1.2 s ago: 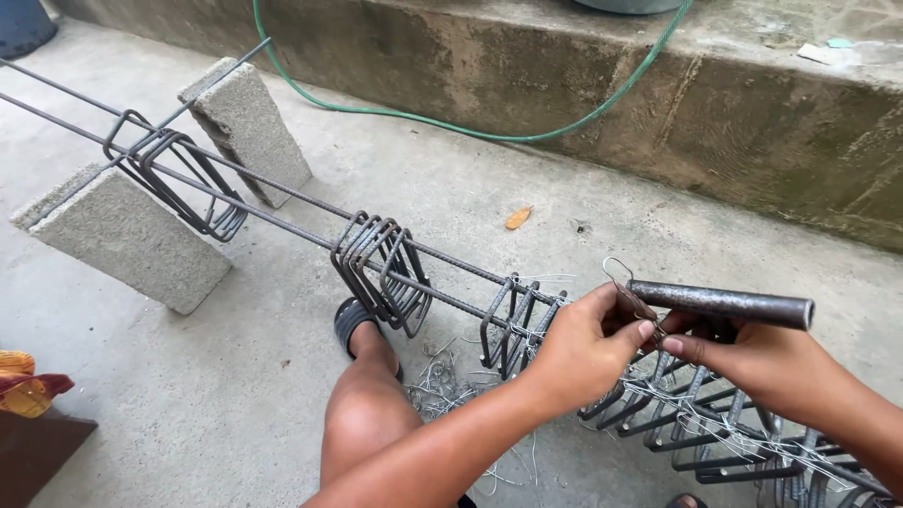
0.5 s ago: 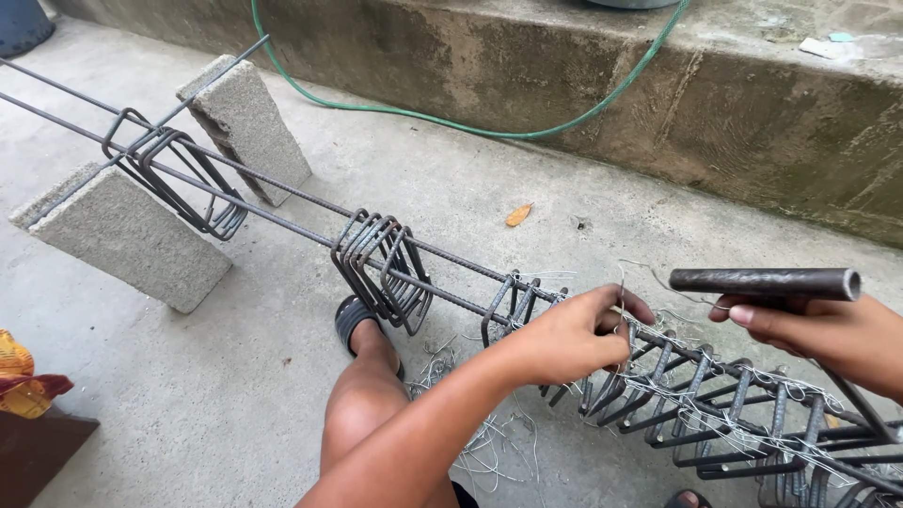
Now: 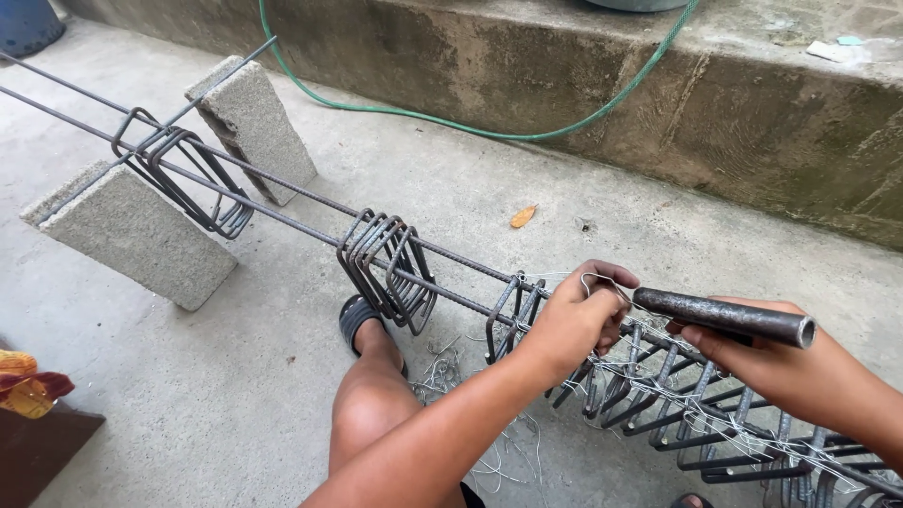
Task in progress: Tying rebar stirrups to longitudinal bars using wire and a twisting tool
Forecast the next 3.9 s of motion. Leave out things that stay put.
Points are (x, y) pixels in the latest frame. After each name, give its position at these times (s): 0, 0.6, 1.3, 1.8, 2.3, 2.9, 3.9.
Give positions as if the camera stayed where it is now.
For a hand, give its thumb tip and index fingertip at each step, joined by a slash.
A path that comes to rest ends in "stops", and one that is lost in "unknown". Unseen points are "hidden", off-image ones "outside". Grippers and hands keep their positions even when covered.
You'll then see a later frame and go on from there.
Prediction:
dark metal pipe-handled twisting tool: (724, 316) (749, 334) (763, 336) (764, 291) (662, 334) (754, 283) (702, 342)
left hand: (615, 302)/(634, 283) (630, 297)/(657, 336) (662, 335)/(650, 325) (628, 266)/(608, 240) (640, 241)/(664, 270) (694, 342)/(679, 371) (626, 345)/(603, 366)
right hand: (697, 346)/(674, 330) (713, 360)/(699, 365) (737, 361)/(738, 376) (724, 315)/(701, 298) (651, 346)/(642, 352) (697, 330)/(678, 304) (674, 360)/(681, 357)

